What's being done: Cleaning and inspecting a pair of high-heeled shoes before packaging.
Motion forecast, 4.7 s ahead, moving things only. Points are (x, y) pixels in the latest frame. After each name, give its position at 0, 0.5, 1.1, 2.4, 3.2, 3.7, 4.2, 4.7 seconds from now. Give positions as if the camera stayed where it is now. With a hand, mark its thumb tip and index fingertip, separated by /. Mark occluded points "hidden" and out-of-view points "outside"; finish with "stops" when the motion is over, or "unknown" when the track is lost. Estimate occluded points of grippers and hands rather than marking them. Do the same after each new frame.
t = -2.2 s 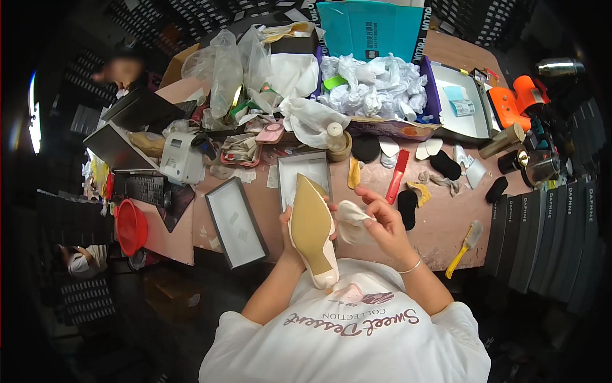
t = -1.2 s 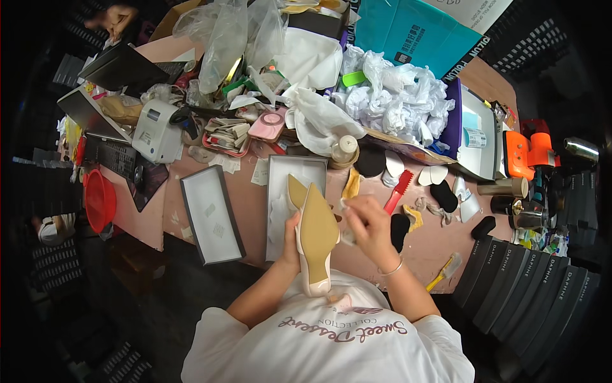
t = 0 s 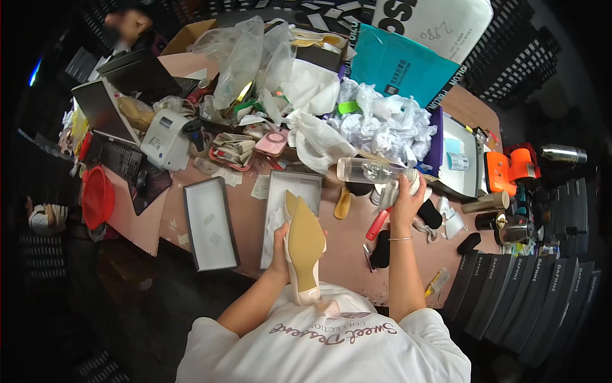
cream high-heeled shoe with tan sole: (305, 249) (304, 249) (296, 240) (314, 268) (323, 274) (323, 262) (324, 273) (326, 274)
white cleaning cloth: (388, 194) (373, 213) (379, 179) (335, 284) (339, 259) (331, 286) (325, 260) (331, 261)
clear plastic bottle with white cap: (371, 171) (362, 177) (355, 167) (339, 166) stops
left hand: (284, 222)/(316, 219) (283, 219)/(312, 219) (272, 217)/(308, 220) (290, 249)/(322, 238) (305, 246)/(332, 241) (303, 239)/(335, 241) (309, 241)/(339, 246) (310, 244)/(341, 246)
right hand: (402, 177)/(411, 171) (393, 196)/(389, 193) (377, 170)/(390, 160) (337, 295)/(334, 285) (341, 271)/(341, 262) (337, 289)/(337, 280) (332, 275)/(333, 268) (335, 274)/(338, 265)

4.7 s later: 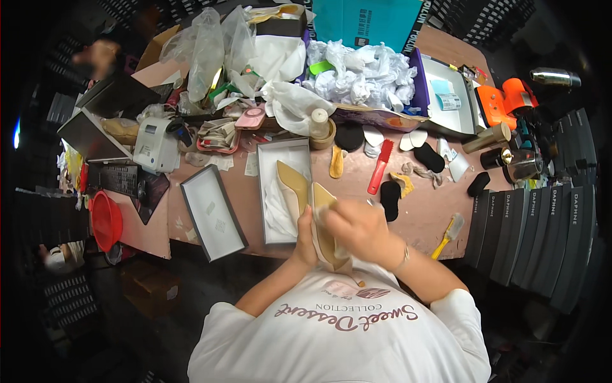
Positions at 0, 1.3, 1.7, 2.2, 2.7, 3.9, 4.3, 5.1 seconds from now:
cream high-heeled shoe with tan sole: (326, 235) (332, 237) (324, 227) (326, 224) (333, 229) (323, 235) (327, 218) (325, 228)
white cleaning cloth: (323, 216) (328, 204) (379, 226) (344, 227) (353, 239) (324, 206) (328, 233) (371, 242)
left hand: (303, 205)/(337, 203) (303, 204)/(341, 205) (291, 197)/(329, 196) (298, 198)/(332, 198) (307, 200)/(344, 203) (304, 201)/(337, 201) (302, 201)/(337, 201) (296, 199)/(335, 199)
right hand: (331, 230)/(330, 220) (329, 195)/(331, 188) (370, 214)/(373, 208) (346, 232)/(345, 221) (356, 243)/(354, 233) (336, 231)/(337, 224) (334, 249)/(336, 242) (364, 233)/(367, 228)

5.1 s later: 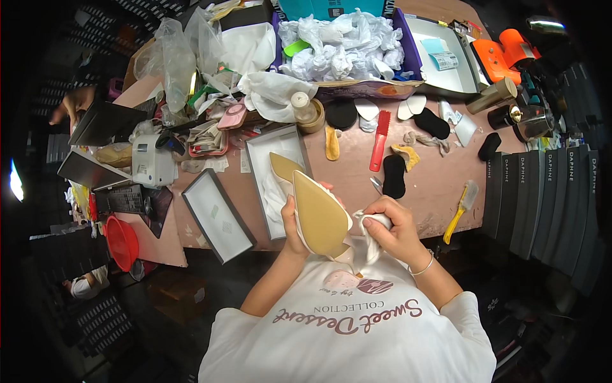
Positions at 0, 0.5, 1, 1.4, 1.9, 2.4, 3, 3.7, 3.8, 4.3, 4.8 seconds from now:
cream high-heeled shoe with tan sole: (321, 220) (324, 220) (324, 222) (325, 222) (326, 225) (328, 211) (330, 212) (328, 203) (329, 209) (330, 206) (328, 203)
white cleaning cloth: (373, 230) (346, 238) (353, 228) (342, 218) (337, 215) (325, 234) (323, 244) (317, 225) (321, 246) (319, 234) (318, 227)
left hand: (285, 195)/(329, 186) (290, 194)/(332, 189) (289, 196)/(335, 191) (295, 195)/(334, 188) (297, 195)/(339, 190) (296, 195)/(336, 189) (298, 196)/(338, 190) stops
right hand: (364, 221)/(367, 215) (353, 247)/(346, 233) (356, 236)/(353, 224) (345, 225)/(342, 213) (342, 222)/(338, 215) (335, 244)/(327, 234) (335, 249)/(327, 239) (333, 242)/(322, 231) (334, 250)/(323, 240) (332, 244)/(323, 235) (333, 239)/(323, 229)

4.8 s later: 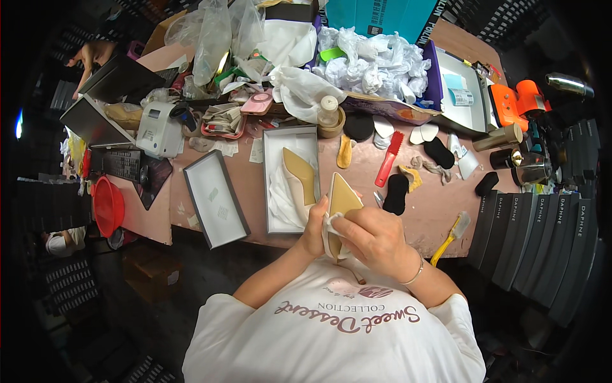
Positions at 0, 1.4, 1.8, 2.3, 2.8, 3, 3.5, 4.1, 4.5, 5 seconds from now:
cream high-heeled shoe with tan sole: (342, 205) (326, 198) (325, 218) (320, 224) (323, 223) (329, 224) (322, 221) (318, 220) (318, 220) (325, 220)
white cleaning cloth: (333, 224) (379, 188) (348, 242) (336, 217) (338, 205) (348, 166) (367, 230) (330, 228) (330, 237) (365, 185)
left hand: (320, 193)/(355, 197) (302, 161)/(343, 169) (309, 176)/(348, 190) (307, 188)/(341, 193) (312, 183)/(345, 192) (314, 186)/(353, 200) (298, 181)/(340, 192) (295, 181)/(333, 187) (298, 184)/(337, 189) (304, 182)/(344, 193)
right hand: (344, 239)/(339, 226) (375, 167)/(378, 163) (357, 243)/(357, 232) (342, 221)/(347, 215) (348, 209)/(352, 201) (351, 156)/(357, 149) (365, 216)/(366, 214) (333, 231)/(335, 224) (337, 231)/(334, 223) (363, 171)/(366, 165)

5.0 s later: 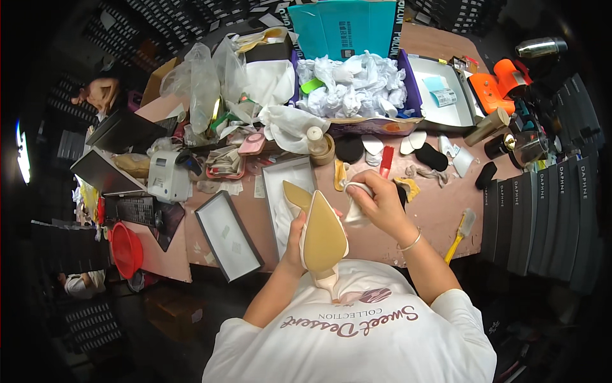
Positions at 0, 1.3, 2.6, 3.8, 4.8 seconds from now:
cream high-heeled shoe with tan sole: (323, 240) (281, 251) (253, 223) stops
cream high-heeled shoe with tan sole: (297, 198) (304, 203) (284, 228) (290, 237) (307, 229)
white cleaning cloth: (356, 202) (352, 190) (352, 190) (352, 190) (361, 211)
left hand: (298, 209)/(336, 213) (248, 254)/(289, 234) (260, 203)/(285, 200) (254, 210)/(301, 208) (278, 202)/(319, 204)
right hand: (349, 190)/(351, 184) (312, 222)/(308, 213) (278, 259)/(281, 251) (370, 220)/(368, 216) (365, 193)/(356, 190)

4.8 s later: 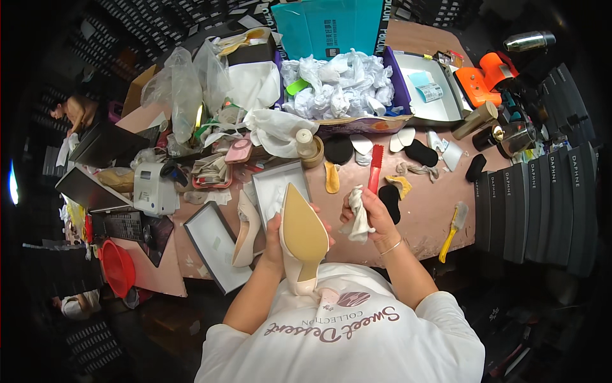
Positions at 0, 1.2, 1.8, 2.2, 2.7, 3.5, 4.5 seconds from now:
cream high-heeled shoe with tan sole: (303, 236) (303, 247) (291, 251) (297, 252) (299, 261) (285, 258) (288, 248)
white cleaning cloth: (358, 214) (295, 277) (299, 253) (301, 276) (334, 210) (303, 263) (337, 213)
left hand: (273, 212)/(315, 211) (277, 237)/(313, 225) (267, 237)/(300, 223) (270, 238)/(305, 224) (271, 249)/(310, 228) (251, 235)/(292, 228) (252, 223)/(290, 219)
right hand: (360, 196)/(352, 194) (303, 278)/(305, 274) (304, 258)/(304, 253) (308, 274)/(307, 270) (330, 195)/(328, 193) (310, 269)/(302, 261) (332, 190)/(320, 189)

